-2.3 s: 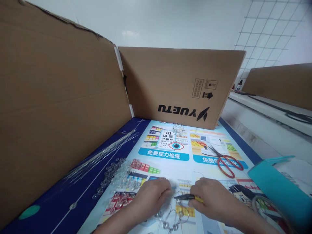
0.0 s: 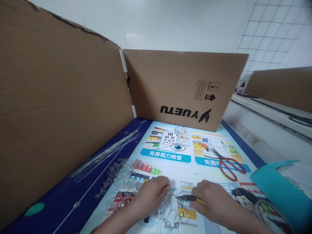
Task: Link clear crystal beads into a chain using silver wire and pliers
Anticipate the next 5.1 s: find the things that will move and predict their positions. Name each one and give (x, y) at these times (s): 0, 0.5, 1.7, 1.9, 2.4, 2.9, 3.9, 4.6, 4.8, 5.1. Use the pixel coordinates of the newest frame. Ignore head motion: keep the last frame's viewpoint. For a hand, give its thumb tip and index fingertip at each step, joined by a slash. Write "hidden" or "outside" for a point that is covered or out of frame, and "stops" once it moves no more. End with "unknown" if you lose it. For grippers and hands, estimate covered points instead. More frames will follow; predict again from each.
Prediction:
yellow-handled needle-nose pliers: (194, 198) (194, 198) (185, 204) (193, 200) (198, 205) (197, 206) (195, 205) stops
crystal bead and silver wire chain: (171, 216) (171, 215) (169, 216) (170, 216) (171, 215) (170, 217) (173, 220) (171, 222) stops
left hand: (168, 185)/(167, 192) (167, 187)/(166, 193) (167, 188)/(167, 193) (167, 188)/(167, 194) (168, 188)/(167, 194) (168, 188)/(167, 195) (169, 191)/(168, 197) (170, 192)/(168, 198) stops
right hand: (194, 203)/(198, 203) (194, 201)/(198, 202) (185, 209)/(187, 207) (193, 204)/(195, 204) (198, 211)/(201, 209) (198, 211)/(201, 210) (195, 208)/(199, 209) (193, 212)/(197, 212) (193, 211)/(197, 211) (196, 213)/(199, 212)

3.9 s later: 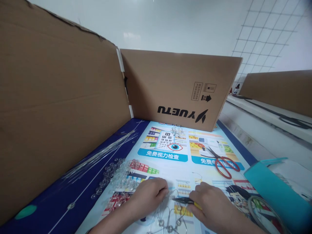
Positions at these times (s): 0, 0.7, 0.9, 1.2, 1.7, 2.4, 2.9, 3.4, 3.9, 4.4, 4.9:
right hand: (191, 205)/(195, 206) (189, 208)/(193, 208) (189, 208)/(193, 208) (191, 210)/(194, 209) (190, 212)/(194, 210) (188, 211)/(192, 209) (190, 210)/(193, 207) (188, 207)/(191, 206) (191, 203)/(193, 203) (191, 203)/(193, 202) (191, 206)/(193, 204)

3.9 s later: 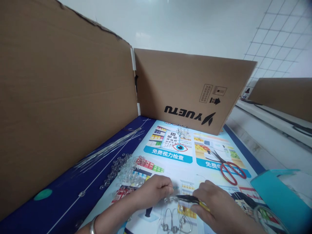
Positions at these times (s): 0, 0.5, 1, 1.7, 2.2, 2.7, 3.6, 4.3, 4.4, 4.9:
left hand: (171, 190)/(166, 197) (172, 187)/(168, 195) (173, 186)/(170, 195) (172, 200)/(174, 195) (171, 196)/(173, 192) (171, 195)/(174, 192) (174, 194)/(173, 192) (174, 195)/(174, 194) stops

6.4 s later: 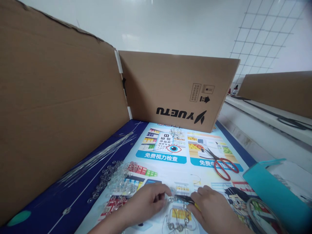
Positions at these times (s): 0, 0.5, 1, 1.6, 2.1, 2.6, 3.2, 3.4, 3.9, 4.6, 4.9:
yellow-handled needle-nose pliers: (192, 201) (192, 202) (192, 202) (191, 203) (192, 204) (196, 204) (200, 208) (199, 208) (196, 202) (194, 199) (194, 199)
crystal bead and silver wire chain: (177, 216) (178, 218) (177, 218) (178, 219) (178, 219) (180, 220) (181, 224) (179, 222) stops
left hand: (162, 202)/(171, 198) (162, 203)/(170, 204) (162, 203)/(169, 204) (167, 206)/(168, 205) (166, 206)/(169, 205) (167, 196)/(170, 196) (169, 195)/(169, 197) (168, 195)/(168, 197) (167, 195)/(169, 197) (163, 197)/(175, 201) (167, 198)/(175, 201)
right hand: (192, 204)/(195, 205) (191, 204)/(194, 206) (191, 205)/(194, 206) (192, 206)/(193, 207) (192, 206)/(194, 208) (196, 207)/(200, 208) (199, 212)/(202, 211) (198, 215)/(202, 211) (199, 201)/(200, 203) (198, 197)/(198, 200) (198, 198)/(199, 199)

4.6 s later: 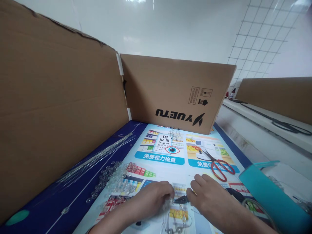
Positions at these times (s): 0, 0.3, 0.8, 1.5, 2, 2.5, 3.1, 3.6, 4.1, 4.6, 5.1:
yellow-handled needle-nose pliers: (191, 199) (191, 199) (190, 199) (188, 198) (191, 195) (193, 202) (193, 202) (192, 202) (192, 205) (192, 209) (198, 197)
left hand: (161, 197)/(172, 201) (165, 198)/(172, 201) (164, 202)/(172, 202) (168, 198)/(172, 202) (171, 204)/(171, 199) (172, 204)/(170, 193) (172, 205)/(170, 194) (169, 202)/(171, 195) stops
right hand: (195, 197)/(194, 199) (195, 198)/(195, 199) (194, 197)/(193, 199) (192, 198)/(192, 198) (193, 200)/(195, 197) (192, 210)/(195, 202) (191, 209)/(194, 202) (190, 207)/(193, 202) (191, 209)/(194, 207) (191, 212)/(194, 212) (198, 203)/(200, 203)

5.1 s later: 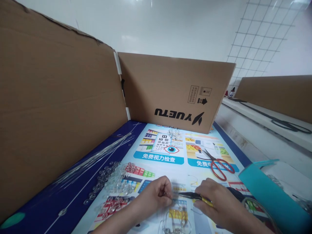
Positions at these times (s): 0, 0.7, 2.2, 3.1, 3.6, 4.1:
yellow-handled needle-nose pliers: (198, 197) (194, 204) (195, 208) stops
left hand: (170, 202)/(170, 195) (173, 202)/(174, 198) (175, 199)/(174, 197) stops
right hand: (197, 203)/(199, 202) (194, 210)/(196, 208) (192, 213)/(198, 217) (191, 214)/(194, 217) stops

